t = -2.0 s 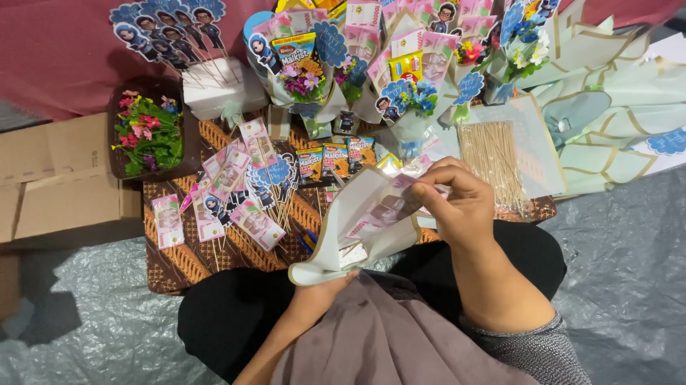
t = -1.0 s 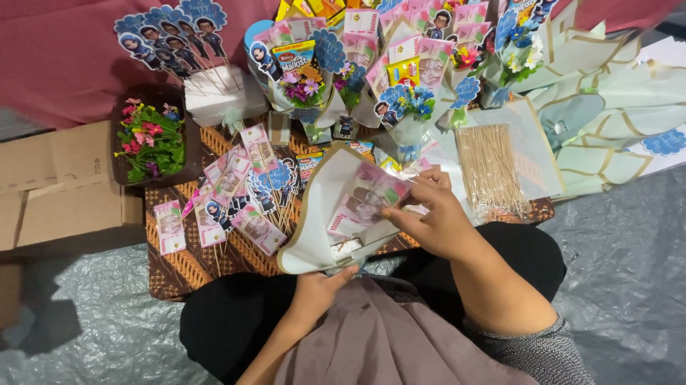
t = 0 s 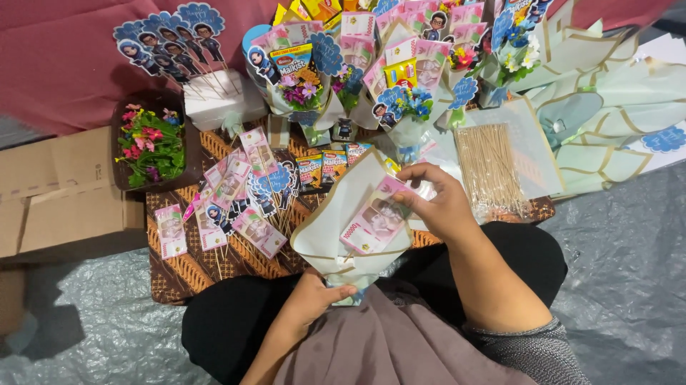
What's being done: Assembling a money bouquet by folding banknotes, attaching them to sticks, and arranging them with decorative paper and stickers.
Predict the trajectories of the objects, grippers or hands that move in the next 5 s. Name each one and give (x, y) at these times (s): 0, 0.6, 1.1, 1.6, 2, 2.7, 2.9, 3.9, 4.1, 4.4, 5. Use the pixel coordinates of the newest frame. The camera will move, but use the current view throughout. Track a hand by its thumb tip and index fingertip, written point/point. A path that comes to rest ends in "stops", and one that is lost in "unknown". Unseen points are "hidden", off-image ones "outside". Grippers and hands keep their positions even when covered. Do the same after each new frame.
pale green gold-edged bouquet wrapper: (343, 230) (349, 236) (350, 237) (358, 246) (361, 251) (352, 259) stops
pink banknote on a stick: (378, 216) (383, 220) (384, 221) (397, 222) (402, 228) (417, 235) stops
left hand: (352, 294)/(349, 268) (350, 289)/(346, 270) (350, 281)/(339, 256) (350, 288)/(345, 253) (354, 292)/(344, 255) (347, 287)/(339, 253) stops
right hand: (395, 200)/(401, 183) (397, 206)/(397, 202) (401, 211)/(402, 204) (408, 225)/(411, 220) (413, 229)/(417, 225) (455, 223)/(455, 223) (452, 226)/(452, 222) stops

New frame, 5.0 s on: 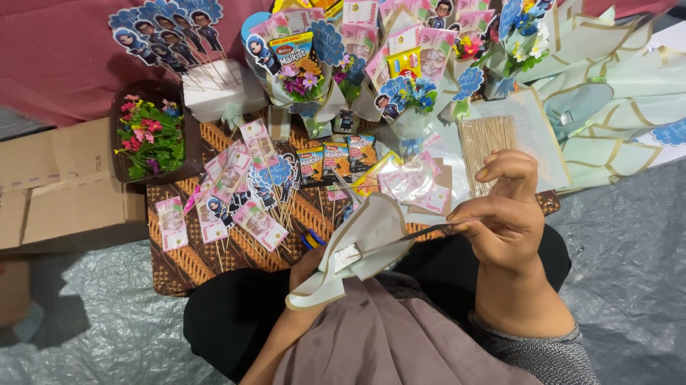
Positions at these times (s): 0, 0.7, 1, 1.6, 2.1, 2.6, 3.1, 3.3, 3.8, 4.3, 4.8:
pale green gold-edged bouquet wrapper: (348, 253) (349, 252) (350, 252) (347, 241) (341, 231) (337, 224) (341, 220) (336, 225) (306, 231) (309, 232) (303, 232)
pink banknote on a stick: (416, 234) (421, 231) (421, 229) (411, 218) (391, 219) (386, 213) (386, 207) (375, 202) (342, 210) (345, 213) (341, 209)
left hand: (348, 287)/(338, 248) (347, 285)/(338, 248) (349, 285)/(339, 247) (347, 282)/(339, 251) (351, 282)/(341, 257) (350, 282)/(342, 258) (353, 280)/(351, 261) (347, 279)/(344, 258) (326, 280)/(321, 260) (322, 284)/(319, 262) (318, 282)/(314, 263)
right hand: (454, 223)/(454, 220) (458, 221)/(458, 218) (458, 218)/(458, 217) (442, 201)/(440, 201) (420, 195)/(421, 193) (407, 197)/(408, 196) (401, 195)/(399, 169) (420, 168)/(420, 145) (431, 169)/(439, 168) (433, 173)/(434, 170) (443, 173)/(447, 159)

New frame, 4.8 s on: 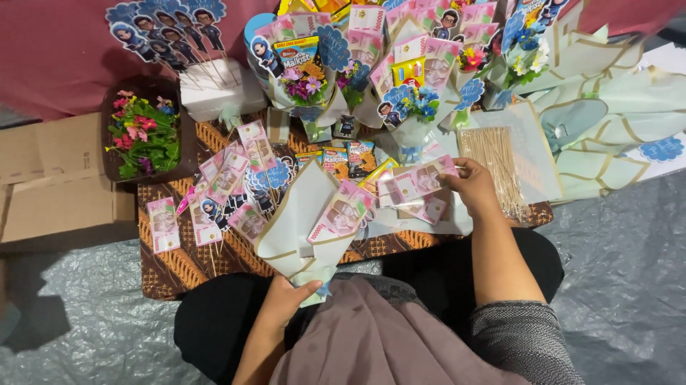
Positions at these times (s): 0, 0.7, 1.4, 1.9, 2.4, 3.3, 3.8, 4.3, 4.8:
pale green gold-edged bouquet wrapper: (302, 235) (348, 263) (348, 267) (349, 268) (336, 278) (369, 272) (370, 270) (366, 260) (342, 248)
pink banknote on a stick: (342, 213) (410, 248) (417, 249) (421, 248) (420, 247) (418, 245) (417, 245) (411, 239) (411, 218)
pink banknote on a stick: (418, 181) (367, 353) (303, 378) (300, 379) (276, 296) (323, 220) (333, 232) (327, 231) (305, 228)
left hand: (317, 286)/(313, 267) (332, 296)/(332, 266) (336, 299)/(336, 268) (337, 301)/(339, 269) (342, 304)/(342, 267) (358, 315)/(359, 291) (360, 316)/(359, 291) (354, 306)/(351, 286) (348, 282)/(346, 262)
right hand: (445, 179)/(449, 165) outside outside outside (304, 281)/(298, 274) (328, 202)/(332, 194) (332, 219)/(342, 212) (361, 197)/(354, 185) (332, 237)/(337, 213)

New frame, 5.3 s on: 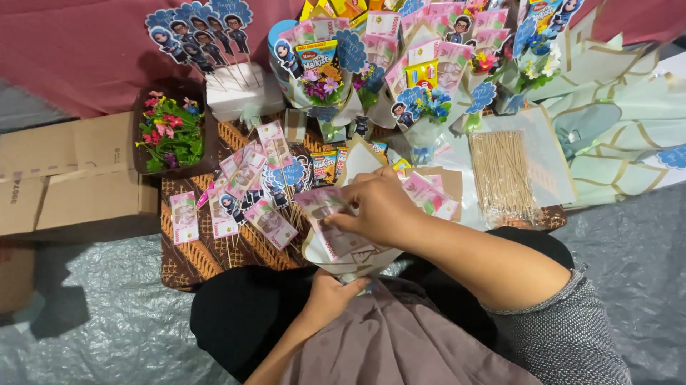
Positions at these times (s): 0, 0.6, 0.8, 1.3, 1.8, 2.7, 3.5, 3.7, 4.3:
pale green gold-edged bouquet wrapper: (354, 255) (339, 244) (339, 243) (356, 228) (364, 232) (377, 241) (364, 226) (357, 230) (329, 230)
pink banknote on a stick: (423, 201) (409, 203) (404, 204) (392, 205) (398, 210) (403, 232) (398, 205) (387, 205) (351, 206)
pink banknote on a stick: (332, 221) (341, 258) (340, 258) (321, 214) (328, 211) (347, 201) (330, 213) (318, 212) (288, 225)
left hand: (364, 282)/(363, 268) (352, 274)/(342, 249) (352, 275)/(342, 249) (362, 280)/(360, 265) (367, 284)/(365, 270) (364, 298)/(373, 279) (365, 279)/(364, 268) (361, 278)/(358, 262) (339, 274)/(333, 257)
right hand: (334, 223)/(342, 210) (331, 272)/(332, 264) (339, 270)/(333, 263) (421, 186)/(419, 165) (411, 208)/(410, 199) (427, 225)/(427, 219) (410, 201)/(410, 196) (441, 177)/(437, 170) (405, 200)/(406, 181)

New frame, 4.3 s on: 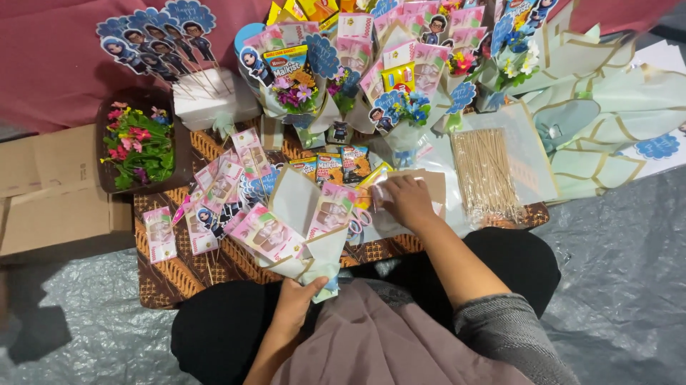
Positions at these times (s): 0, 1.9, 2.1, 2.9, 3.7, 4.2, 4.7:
pale green gold-edged bouquet wrapper: (311, 237) (334, 306) (338, 305) (333, 261) (353, 269) stops
pink banknote on a stick: (332, 212) (412, 279) (418, 282) (377, 265) (397, 240) stops
pink banknote on a stick: (268, 235) outside outside hidden (308, 239) (310, 237) (312, 234)
pink banknote on a stick: (388, 195) hidden hidden (373, 315) (340, 178) (338, 176) (335, 187)
left hand: (324, 282)/(317, 265) (310, 282)/(310, 271) (313, 285)/(313, 274) (327, 299)/(320, 267) (345, 309)/(342, 288) stops

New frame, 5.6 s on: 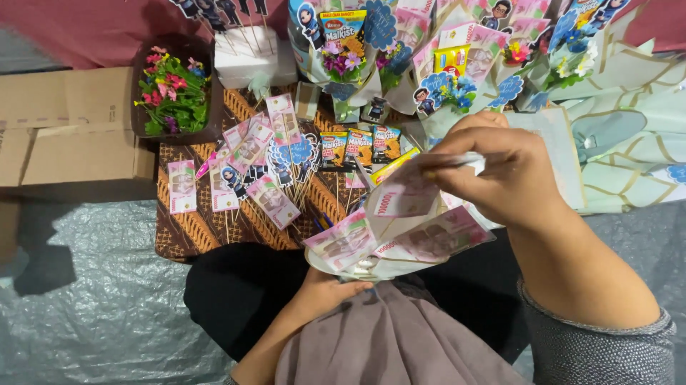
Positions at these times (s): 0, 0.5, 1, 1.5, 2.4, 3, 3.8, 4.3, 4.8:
pale green gold-edged bouquet wrapper: (381, 257) (382, 258) (382, 258) (382, 256) (388, 262) (384, 263) (383, 261) (349, 228) (341, 223)
pink banknote on a stick: (439, 235) (440, 239) (441, 239) (439, 238) (436, 240) (431, 243) (424, 239) (382, 194) (372, 193)
pink banknote on a stick: (343, 241) (344, 244) (343, 240) (345, 239) (350, 235) (349, 234) (347, 223) (307, 197) (296, 203)
pink banknote on a stick: (411, 187) (415, 196) (411, 201) (411, 196) (400, 194) (395, 207) (392, 201) (335, 175) (324, 177)
left hand: (366, 287)/(362, 255) (366, 289)/(365, 262) (368, 289)/(365, 259) (369, 289)/(365, 256) (372, 294)/(364, 257) (374, 296)/(369, 259) (373, 292)/(370, 264) (350, 266)/(347, 251) (346, 261)/(342, 245)
right hand: (431, 177)/(434, 164) (433, 188)/(439, 178) (430, 195)/(431, 183) (427, 189)/(429, 177) (405, 192)/(408, 185) (398, 210)/(401, 203) (392, 214)/(389, 192) (485, 143)/(486, 145) (453, 203)/(472, 198)

